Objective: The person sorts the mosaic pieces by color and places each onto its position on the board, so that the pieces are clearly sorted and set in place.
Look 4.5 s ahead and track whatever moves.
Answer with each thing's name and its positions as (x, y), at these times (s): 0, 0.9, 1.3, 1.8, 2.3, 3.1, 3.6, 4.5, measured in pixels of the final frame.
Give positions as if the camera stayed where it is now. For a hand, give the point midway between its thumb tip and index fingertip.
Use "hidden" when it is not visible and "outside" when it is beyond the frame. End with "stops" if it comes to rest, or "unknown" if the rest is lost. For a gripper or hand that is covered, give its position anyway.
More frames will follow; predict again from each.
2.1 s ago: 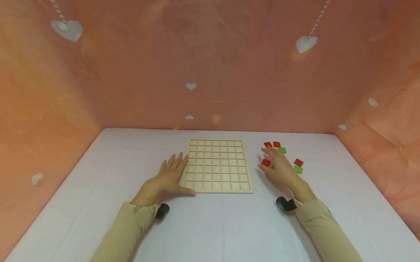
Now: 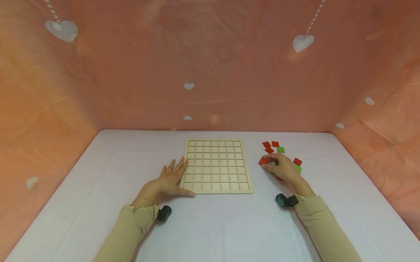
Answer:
red square mosaic tile: (263, 162) (260, 158) (255, 157) (248, 156) (238, 156) (226, 154) (217, 155) (202, 154)
right hand: (260, 162) (257, 159) (252, 158) (244, 157) (235, 156) (222, 156) (214, 155) (198, 155)

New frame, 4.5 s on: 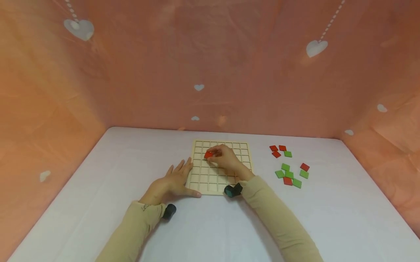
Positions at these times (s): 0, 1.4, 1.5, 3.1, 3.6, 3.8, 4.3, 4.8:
red square mosaic tile: (209, 155) (198, 155) stops
right hand: (205, 156) (194, 156) (194, 156) (204, 158) (216, 158) (219, 159) (224, 160) (231, 159)

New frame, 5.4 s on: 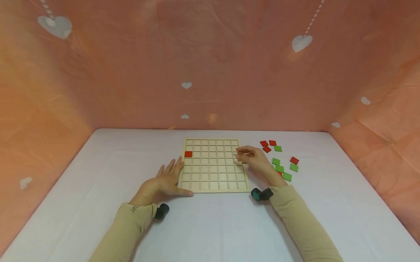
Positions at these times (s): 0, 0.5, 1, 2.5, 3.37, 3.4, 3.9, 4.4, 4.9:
red square mosaic tile: (266, 149) hidden hidden (261, 153) (260, 152) (260, 152) (256, 149) (251, 147) (243, 146)
right hand: (235, 154) (246, 148) (255, 144) (259, 153) (257, 152) (257, 152) (253, 149) (248, 148) (240, 147)

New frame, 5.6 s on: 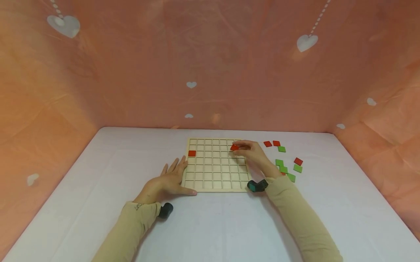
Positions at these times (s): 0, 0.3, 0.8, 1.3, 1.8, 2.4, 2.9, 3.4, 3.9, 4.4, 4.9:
red square mosaic tile: (234, 148) (230, 149) (223, 148) (216, 149) (208, 151) (202, 151) (200, 153) stops
right hand: (231, 148) (227, 148) (220, 148) (212, 149) (204, 151) (198, 151) (196, 153) (197, 154) (199, 153) (205, 152) (212, 150)

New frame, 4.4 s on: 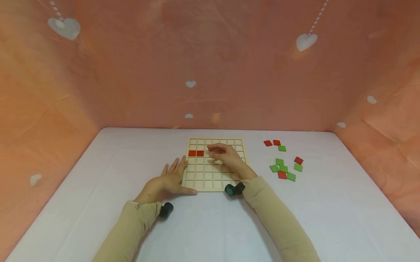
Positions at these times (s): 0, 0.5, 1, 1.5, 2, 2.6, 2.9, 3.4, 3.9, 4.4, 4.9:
right hand: (205, 151) (212, 149) (220, 149) (228, 148) (234, 146) (241, 145) (247, 143) (255, 140) (259, 140) (261, 142) (261, 148)

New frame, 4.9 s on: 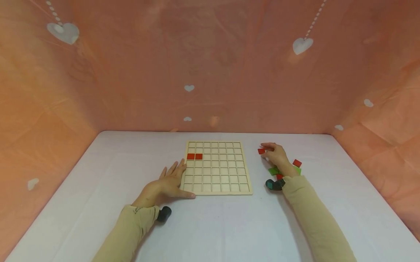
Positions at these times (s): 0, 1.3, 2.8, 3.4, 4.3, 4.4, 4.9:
red square mosaic tile: (262, 151) (252, 152) (224, 152) (216, 152) (207, 155) stops
right hand: (259, 150) (250, 152) (223, 152) (214, 152) (205, 155) stops

